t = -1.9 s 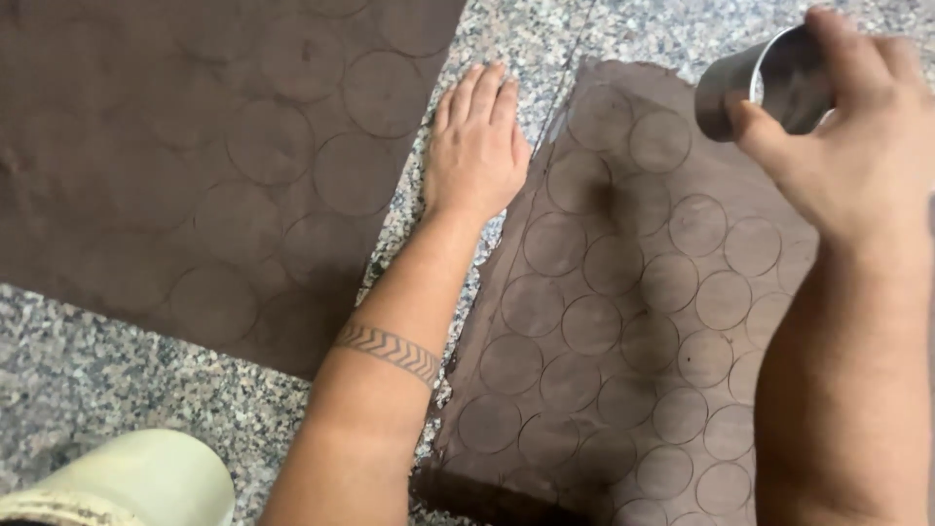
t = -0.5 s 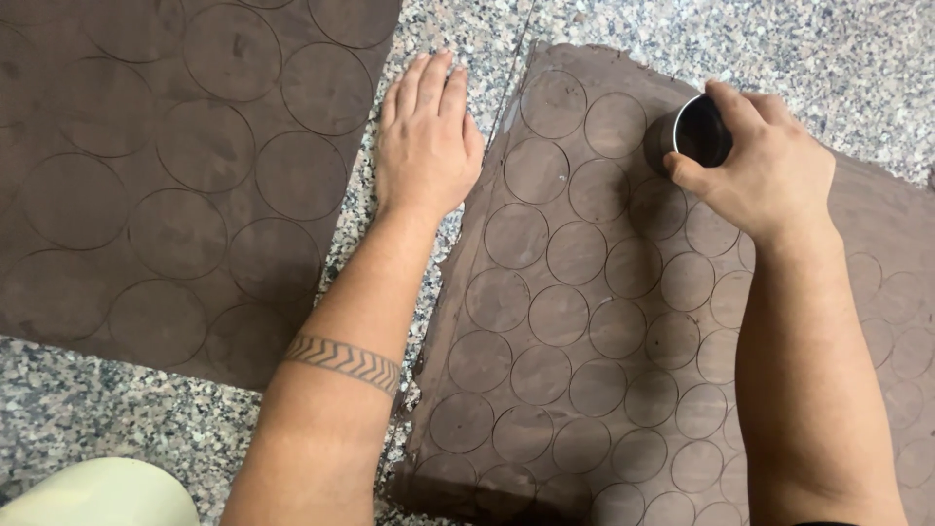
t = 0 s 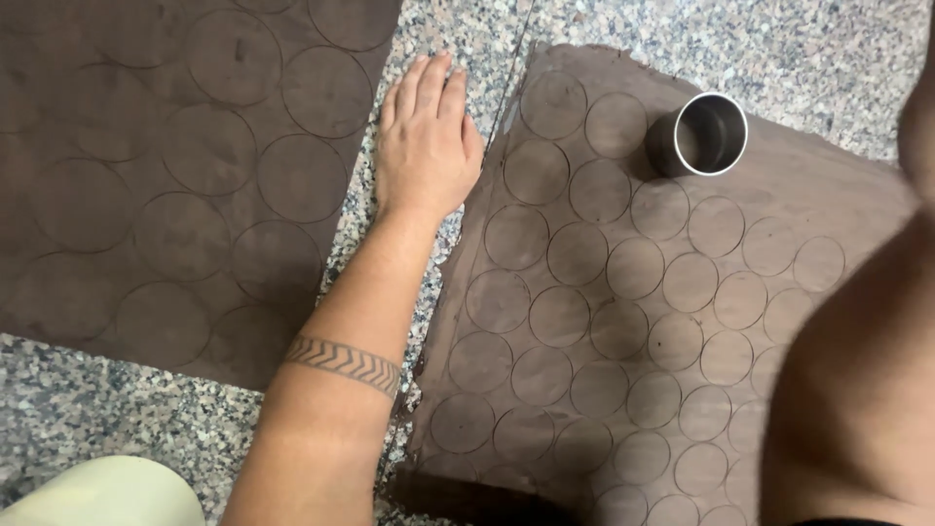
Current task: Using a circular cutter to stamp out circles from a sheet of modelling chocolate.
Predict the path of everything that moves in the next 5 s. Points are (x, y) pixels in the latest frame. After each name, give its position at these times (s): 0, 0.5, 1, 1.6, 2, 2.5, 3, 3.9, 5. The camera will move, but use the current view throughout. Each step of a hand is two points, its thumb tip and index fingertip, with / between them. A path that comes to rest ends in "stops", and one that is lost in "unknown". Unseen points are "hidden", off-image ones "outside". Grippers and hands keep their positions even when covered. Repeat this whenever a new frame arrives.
round metal ring cutter: (700, 136) (689, 129) (776, 108) (760, 158) (753, 161) (750, 160) (754, 164) (766, 163) (766, 162)
right hand: (788, 84)/(825, 26) (661, 134)/(720, 71) (753, 132)/(835, 48) (733, 177)/(794, 115) (729, 183)/(785, 121) (726, 184)/(784, 119) (727, 185)/(785, 120) (627, 195)/(663, 146) (625, 200)/(663, 147)

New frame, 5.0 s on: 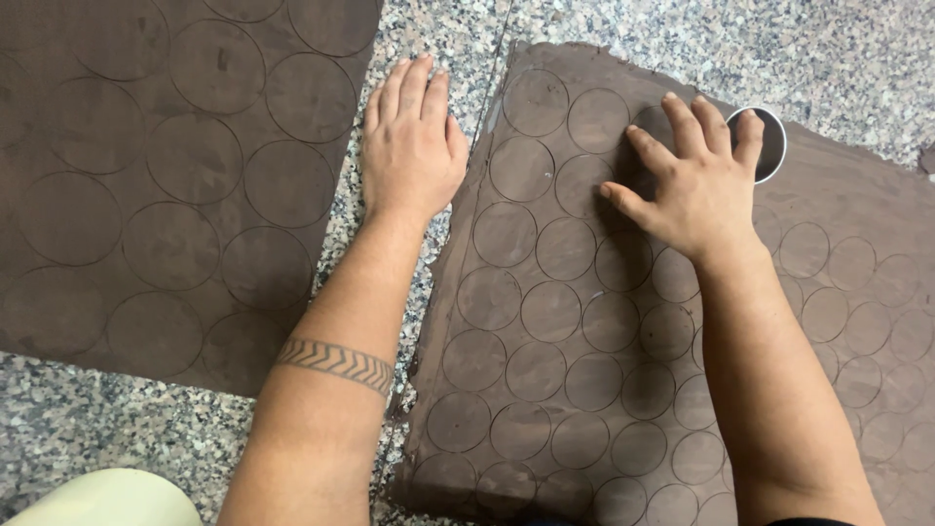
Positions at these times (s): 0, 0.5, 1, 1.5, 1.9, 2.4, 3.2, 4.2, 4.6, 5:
round metal ring cutter: (742, 146) (736, 147) (733, 151) (730, 156) (725, 158) (786, 144) (807, 178) (806, 180) (787, 175) (778, 180)
right hand: (606, 189)/(641, 134) (601, 189)/(636, 133) (624, 176)/(663, 119) unknown

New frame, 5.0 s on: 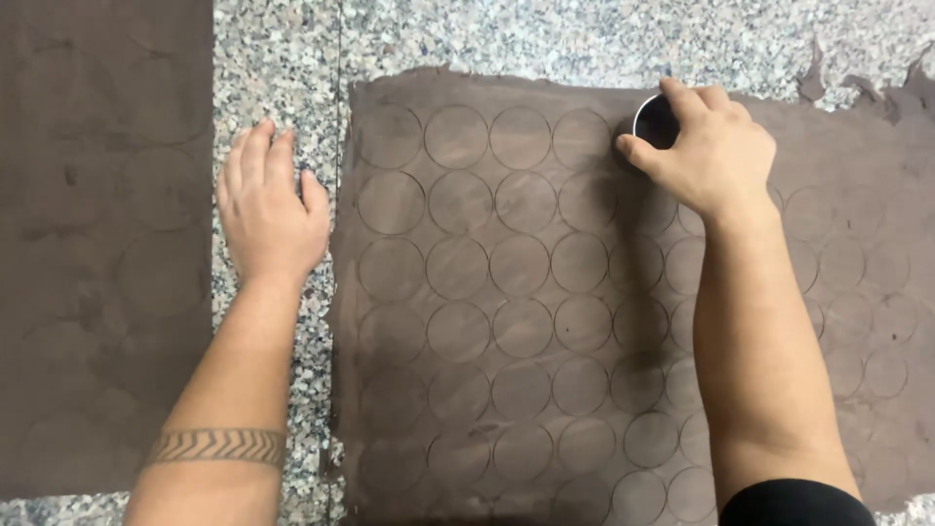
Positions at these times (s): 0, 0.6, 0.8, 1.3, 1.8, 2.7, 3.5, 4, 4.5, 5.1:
round metal ring cutter: (654, 126) (733, 111) (727, 124) (723, 130) (729, 132) hidden (630, 240) stops
right hand: (625, 141)/(670, 80) (714, 119)/(770, 56) (701, 139)/(756, 84) (698, 142)/(751, 87) (704, 146)/(756, 88) (704, 90)/(744, 56) (680, 451)/(684, 405) outside (591, 434)/(529, 379) (535, 396)/(490, 384)

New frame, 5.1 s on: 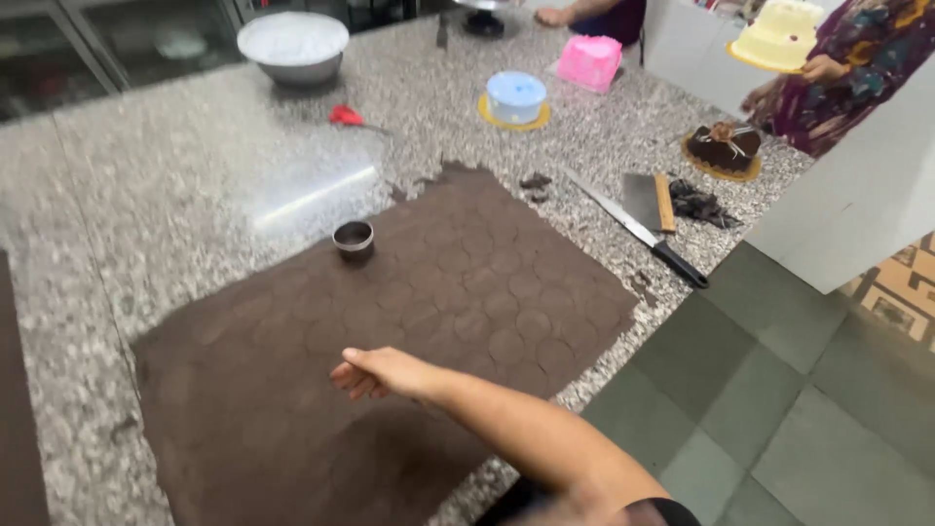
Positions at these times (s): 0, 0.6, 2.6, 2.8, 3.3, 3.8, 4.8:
round metal ring cutter: (354, 241) (354, 241) (354, 241) (354, 241) (354, 241) (348, 249) (396, 234)
left hand: (486, 469)/(466, 410) (646, 422)/(640, 330) unknown
right hand: (347, 350)/(336, 377) (402, 368)/(403, 362) (441, 320)/(429, 319) (426, 314)/(416, 314) (413, 251)/(405, 240) (368, 270)/(338, 232) (398, 251)/(381, 215)

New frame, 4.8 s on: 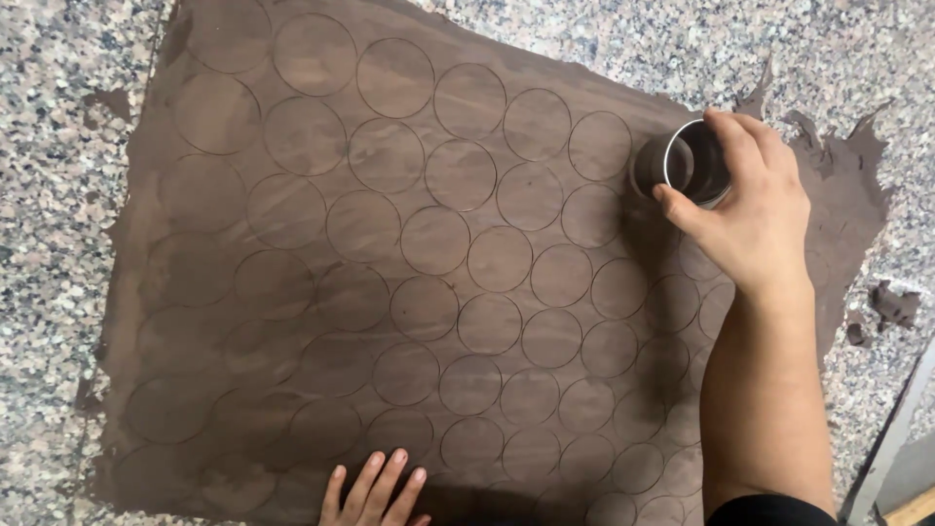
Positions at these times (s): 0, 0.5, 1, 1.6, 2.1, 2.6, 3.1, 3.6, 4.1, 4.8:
round metal ring cutter: (688, 164) (688, 165) (689, 165) (692, 167) (688, 167) (687, 172) (681, 174) (774, 180) (743, 195) (742, 196)

